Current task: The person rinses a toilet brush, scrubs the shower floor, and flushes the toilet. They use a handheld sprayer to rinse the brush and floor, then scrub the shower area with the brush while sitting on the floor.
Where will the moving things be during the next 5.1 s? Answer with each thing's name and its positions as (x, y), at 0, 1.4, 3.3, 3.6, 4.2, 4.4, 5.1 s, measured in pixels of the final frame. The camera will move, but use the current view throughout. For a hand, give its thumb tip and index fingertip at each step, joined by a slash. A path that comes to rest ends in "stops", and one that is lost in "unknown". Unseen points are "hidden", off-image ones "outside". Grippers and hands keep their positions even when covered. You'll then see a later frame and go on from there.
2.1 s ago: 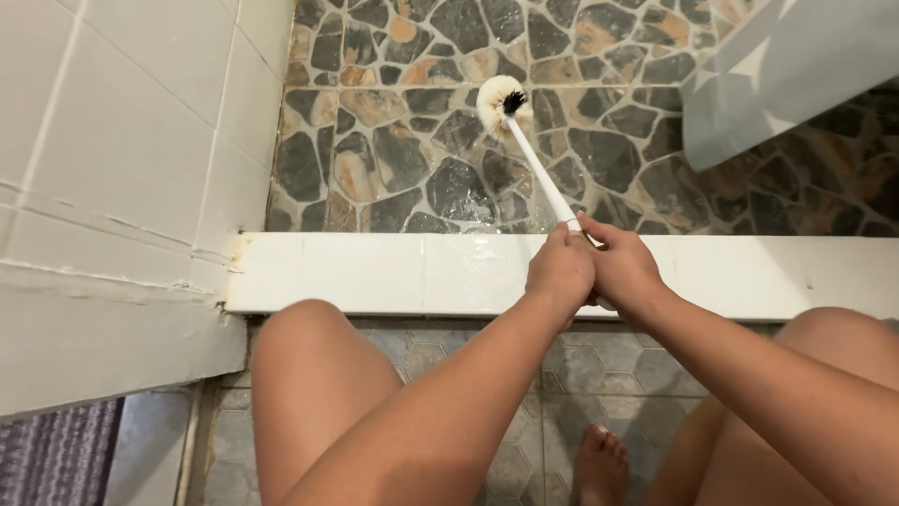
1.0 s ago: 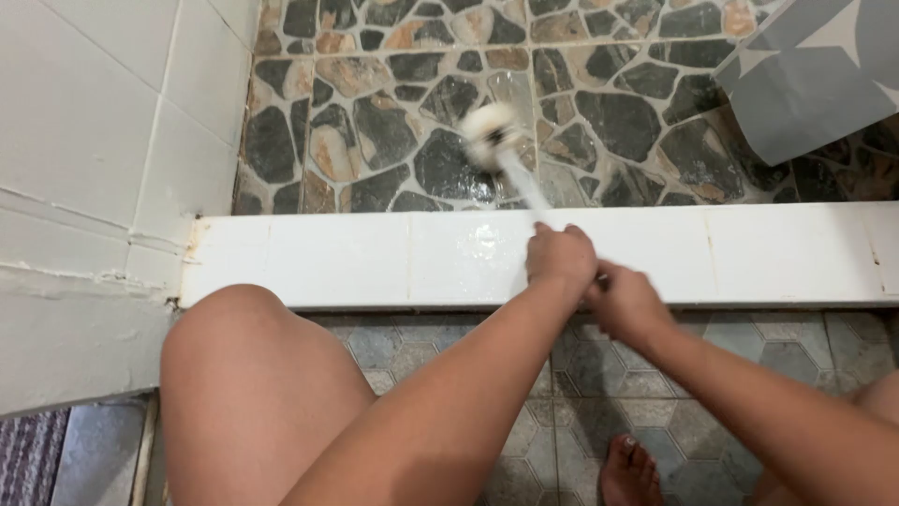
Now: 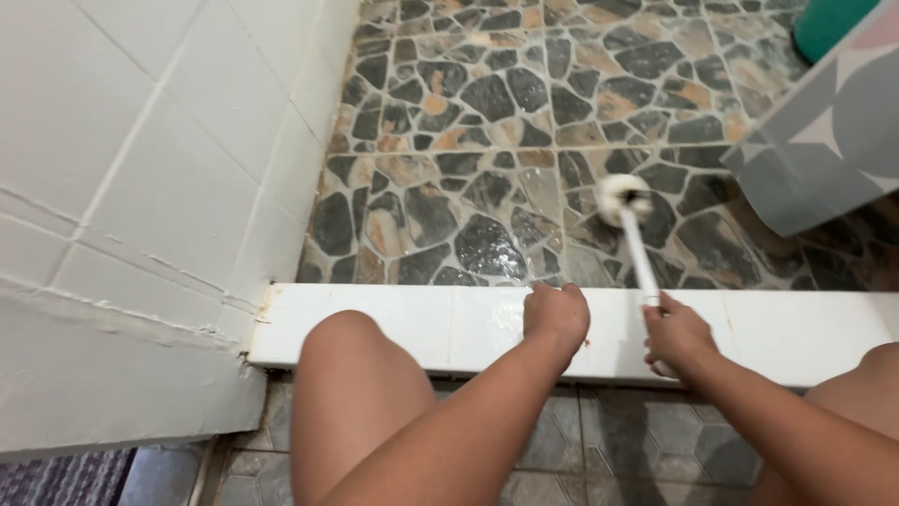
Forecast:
white toilet brush: (639, 261) (531, 207) (609, 144) (511, 171) (525, 128) (587, 113) (584, 114)
left hand: (566, 287)/(546, 297) (546, 224)/(537, 237) (474, 144)/(488, 161) (481, 157)/(494, 173) (476, 160)/(490, 174) (473, 157)/(490, 171) (468, 133)/(487, 147)
right hand: (642, 307)/(653, 296) (581, 267)/(575, 249) (611, 200)/(620, 186) (558, 214)/(561, 199) (556, 171)/(557, 152) (586, 149)/(598, 130) (566, 159)/(574, 164)

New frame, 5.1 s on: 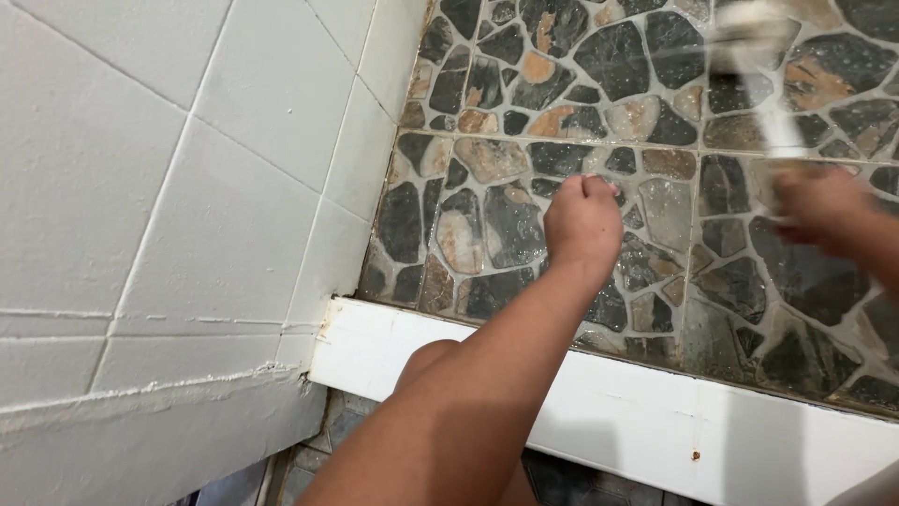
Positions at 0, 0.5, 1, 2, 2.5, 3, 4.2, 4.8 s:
white toilet brush: (775, 119) (754, 122) (651, 252) (867, 293) outside hidden hidden outside
left hand: (592, 179)/(615, 194) (615, 185)/(638, 204) (629, 172)/(657, 191) (617, 272)/(657, 290) (786, 389)/(837, 397) unknown
right hand: (725, 187)/(733, 189) (758, 194)/(772, 197) (717, 321)/(733, 309) outside outside unknown

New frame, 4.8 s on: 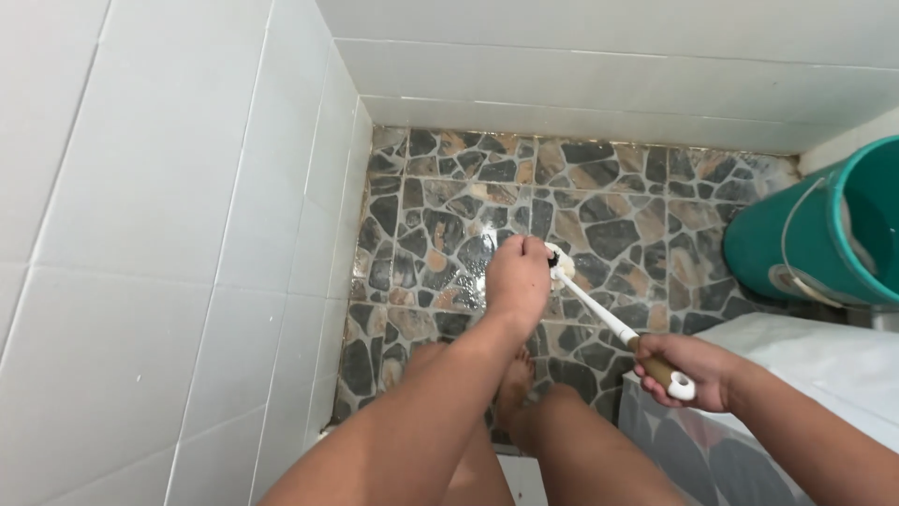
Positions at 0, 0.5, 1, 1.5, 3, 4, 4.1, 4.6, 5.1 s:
white toilet brush: (604, 315) (588, 270) (515, 283) (596, 262) (459, 218) (445, 241) (466, 246) (559, 271) (632, 330)
left hand: (530, 244)/(551, 256) (506, 192)/(521, 205) (483, 208)/(495, 217) (484, 209)/(497, 218) (440, 242)/(441, 254) (475, 249)/(478, 259) (492, 254)/(496, 265) (572, 281)/(573, 294) (642, 361)/(639, 373)
right hand: (635, 350)/(635, 356) (602, 288)/(605, 288) (524, 299)/(527, 294) (583, 283)/(596, 279) (480, 245)/(479, 231) (477, 241)/(480, 246) (492, 248)/(493, 252) (576, 281)/(573, 290) (647, 357)/(637, 363)

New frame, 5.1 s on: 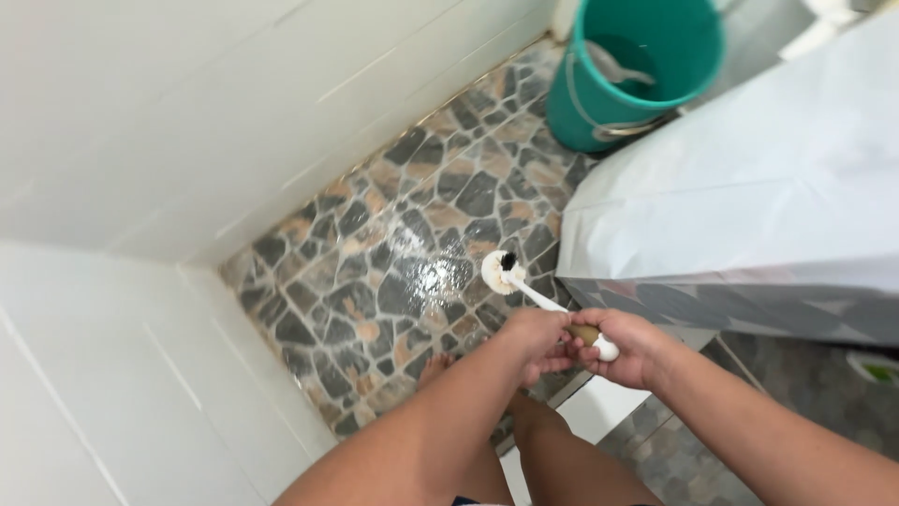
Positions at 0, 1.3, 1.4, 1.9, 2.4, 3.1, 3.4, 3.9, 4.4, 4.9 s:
white toilet brush: (545, 302) outside outside outside outside outside outside outside outside outside
left hand: (570, 321)/(576, 326) outside outside outside outside outside outside outside outside outside
right hand: (570, 321)/(568, 329) outside outside outside outside outside outside outside outside outside

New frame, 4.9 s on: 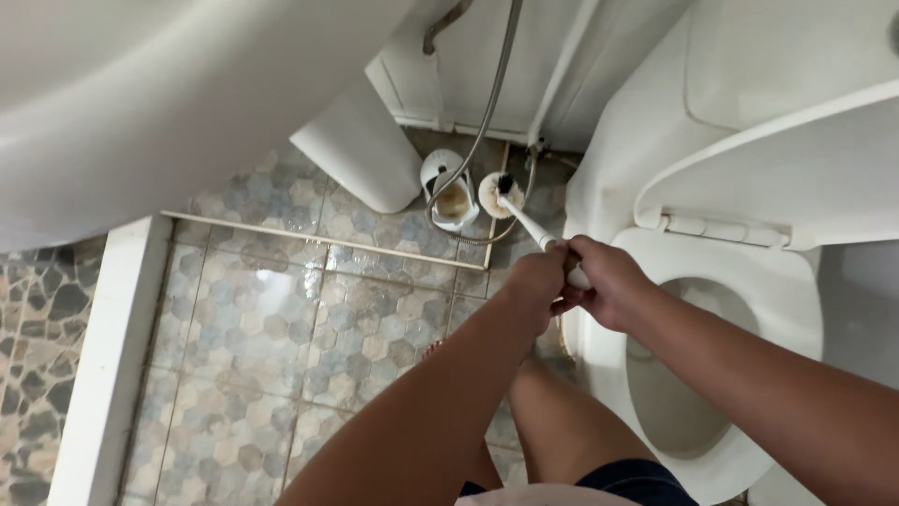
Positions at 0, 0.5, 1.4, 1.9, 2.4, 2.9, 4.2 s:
white toilet brush: (534, 231) (518, 220) (490, 224) (507, 196) (508, 180) (503, 179) (459, 323)
chrome handheld sprayer with hose: hidden hidden outside outside outside outside (490, 241)
left hand: (560, 242)/(577, 267) (549, 238)/(554, 259) (515, 241)/(522, 241) (528, 209)/(522, 203) (520, 188)/(516, 192) (513, 187)/(510, 191) (473, 329)/(481, 341)
right hand: (557, 246)/(555, 261) (547, 235)/(545, 249) (557, 48)/(560, 58) outside outside outside (466, 274)/(463, 245)

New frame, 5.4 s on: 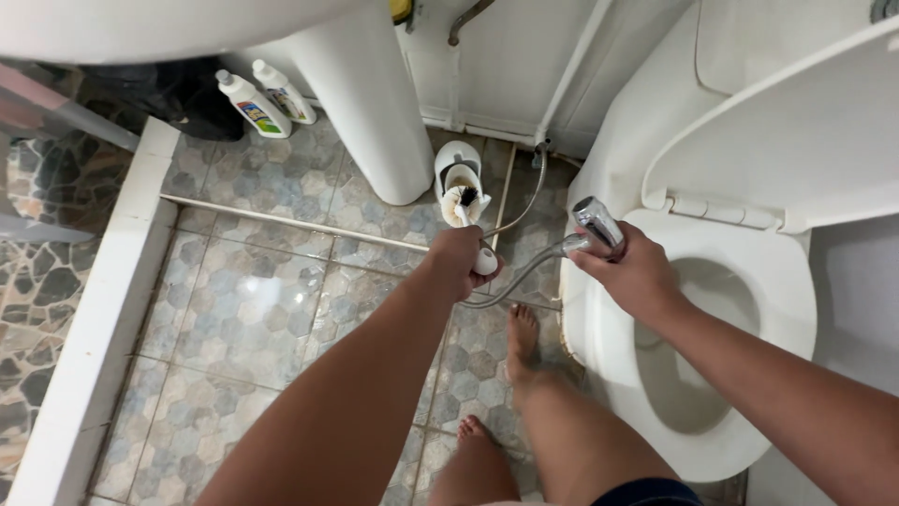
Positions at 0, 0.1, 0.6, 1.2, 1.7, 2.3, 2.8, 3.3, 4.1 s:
white toilet brush: (468, 225) (481, 207) (492, 175) (488, 185) (489, 208) (483, 194) (482, 177) (467, 115) (467, 115)
chrome handheld sprayer with hose: (598, 229) (601, 207) (591, 178) (573, 185) (570, 188) (570, 166) (565, 135) (572, 123) outside
left hand: (477, 232)/(479, 244) (485, 217)/(487, 231) (493, 192)/(491, 205) (486, 207)/(485, 219) (502, 248)/(497, 259) (487, 216)/(474, 230) (495, 237)/(488, 222) (500, 205)/(490, 202) (556, 170)/(553, 167)
right hand: (569, 255)/(591, 241) (571, 237)/(592, 224) (571, 208)/(583, 198) (562, 213)/(572, 201) (559, 214)/(570, 200) (562, 196)/(574, 180) (552, 165)/(566, 151) (558, 156)/(573, 144) (587, 54)/(609, 44)

